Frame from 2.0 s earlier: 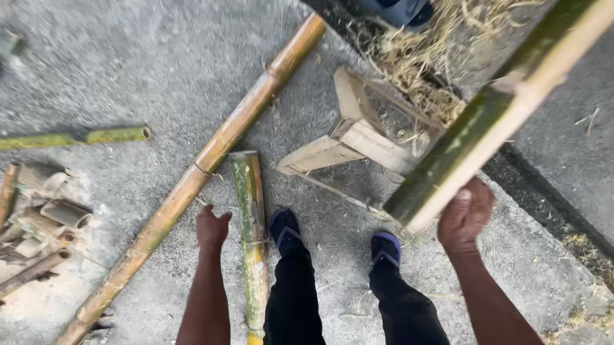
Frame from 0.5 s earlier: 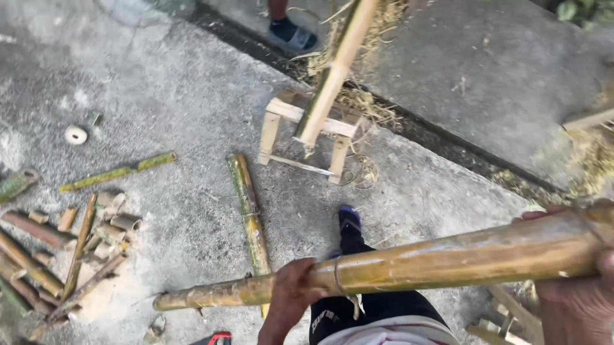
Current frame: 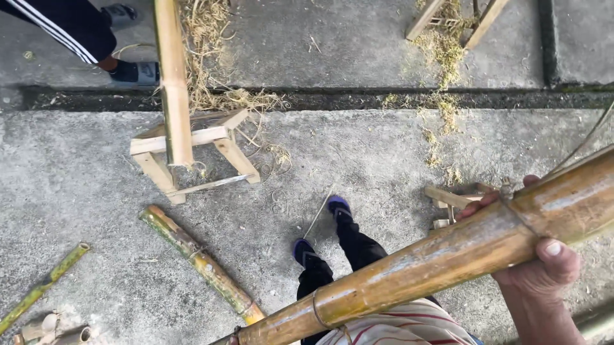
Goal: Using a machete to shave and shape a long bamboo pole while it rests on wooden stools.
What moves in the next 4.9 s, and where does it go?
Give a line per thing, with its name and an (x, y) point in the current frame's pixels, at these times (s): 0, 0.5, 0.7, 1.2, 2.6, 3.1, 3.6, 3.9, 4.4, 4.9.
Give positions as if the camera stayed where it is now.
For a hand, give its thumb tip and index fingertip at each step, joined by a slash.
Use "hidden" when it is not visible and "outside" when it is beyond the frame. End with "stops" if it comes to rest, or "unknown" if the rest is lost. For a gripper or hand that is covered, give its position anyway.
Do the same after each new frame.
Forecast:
long yellow-brown bamboo pole: (422, 266) (397, 274) (440, 251) (468, 183) (461, 91) (456, 81) (496, 64) (471, 86) stops
right hand: (547, 241)/(526, 191) (361, 276)/(351, 266) (449, 233)/(439, 223) (580, 193)/(564, 186) unknown

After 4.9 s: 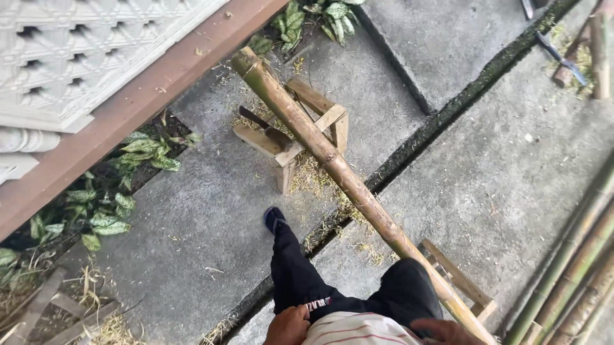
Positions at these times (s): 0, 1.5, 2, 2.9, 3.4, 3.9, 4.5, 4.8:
long yellow-brown bamboo pole: (369, 206) (325, 183) (318, 174) (303, 156) (296, 154) (290, 154) (293, 147) (300, 146)
machete with wooden handle: (264, 127) (264, 127) (257, 127) (311, 142) (315, 161) (320, 179) (307, 166) (272, 125)
left hand: (308, 324)/(304, 317) (268, 138)/(258, 138) (270, 135)/(265, 137) (304, 181)/(295, 175) (302, 194)/(296, 189) (298, 198)/(294, 196) (270, 179)/(269, 177) (248, 159)/(244, 156)
right hand: (424, 341)/(415, 324) (340, 189)/(346, 166) (355, 201)/(362, 173) (356, 202)/(364, 172) (367, 202)/(369, 171) (363, 199)/(365, 170) (355, 197)/(358, 170) (361, 197)/(367, 168)

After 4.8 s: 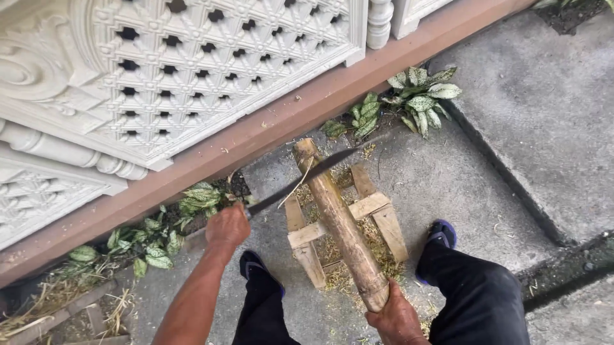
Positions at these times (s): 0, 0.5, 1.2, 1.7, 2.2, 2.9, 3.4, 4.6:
machete with wooden handle: (283, 194) (289, 208) (283, 177) (284, 186) (284, 180) (286, 185) (310, 228) (310, 223)
left hand: (240, 220)/(239, 216) (253, 221)/(254, 219) (253, 204)/(253, 204) (255, 203)/(253, 199) (249, 209)/(248, 202) (255, 208)/(255, 205) (264, 221)/(262, 220) (256, 212)/(256, 211)
right hand: (369, 319)/(393, 280) (370, 321)/(391, 281) (366, 320)/(391, 280) (362, 316)/(388, 279) (358, 307)/(384, 271) (357, 309)/(387, 272) (363, 310)/(390, 272) (364, 312)/(392, 275)

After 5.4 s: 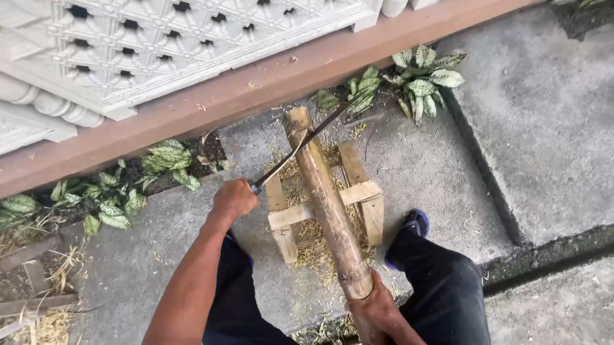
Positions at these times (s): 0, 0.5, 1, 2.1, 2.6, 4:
long yellow-brown bamboo pole: (334, 218) (324, 214) (328, 214) (336, 232) stops
machete with wooden handle: (288, 158) (274, 158) (300, 176) (302, 180) (248, 151) (259, 166)
left hand: (251, 201)/(246, 194) (241, 193)/(241, 193) (275, 228)/(265, 213) (294, 224)/(295, 231) (272, 191)/(276, 199) (275, 202)/(281, 213)

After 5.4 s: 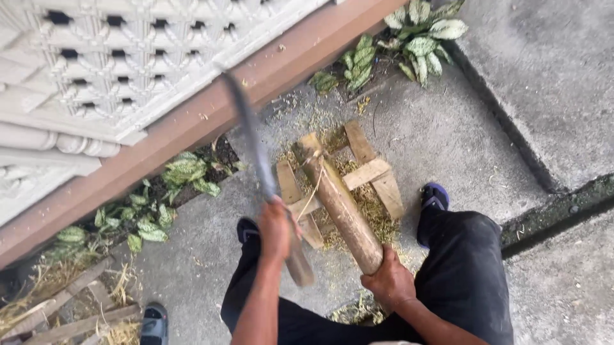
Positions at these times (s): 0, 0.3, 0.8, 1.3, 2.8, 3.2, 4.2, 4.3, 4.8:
machete with wooden handle: (265, 174) (255, 164) (309, 188) (303, 190) (278, 169) (255, 156) (274, 166) (271, 166) (294, 182)
left hand: (287, 206)/(295, 215) (276, 193)/(285, 203) (303, 215)/(308, 225) (296, 218)/(297, 228) (276, 192)/(283, 202) (264, 181)/(273, 191) (277, 191)/(283, 202) (283, 194)/(290, 208) (290, 199)/(294, 209)

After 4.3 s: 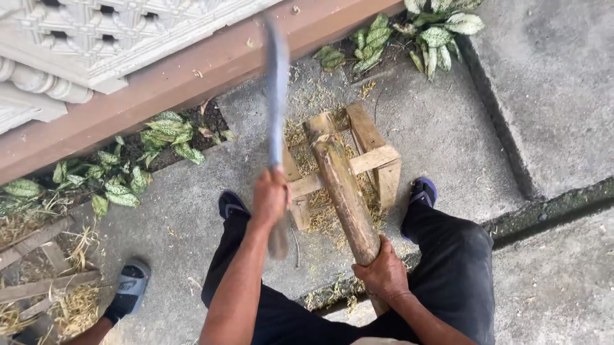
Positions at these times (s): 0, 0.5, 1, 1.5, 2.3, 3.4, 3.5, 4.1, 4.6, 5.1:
machete with wooden handle: (275, 139) (297, 159) (284, 146) (309, 165) (284, 151) (311, 162) (300, 153) (307, 143) (290, 116) (302, 139)
left hand: (286, 172)/(290, 187) (292, 178)/(294, 189) (296, 178)/(301, 192) (304, 192)/(308, 200) (298, 182)/(304, 187) (301, 189)/(301, 201) (293, 177)/(296, 188) (287, 163)/(281, 179) (285, 146)/(280, 162) (287, 151)/(274, 160)

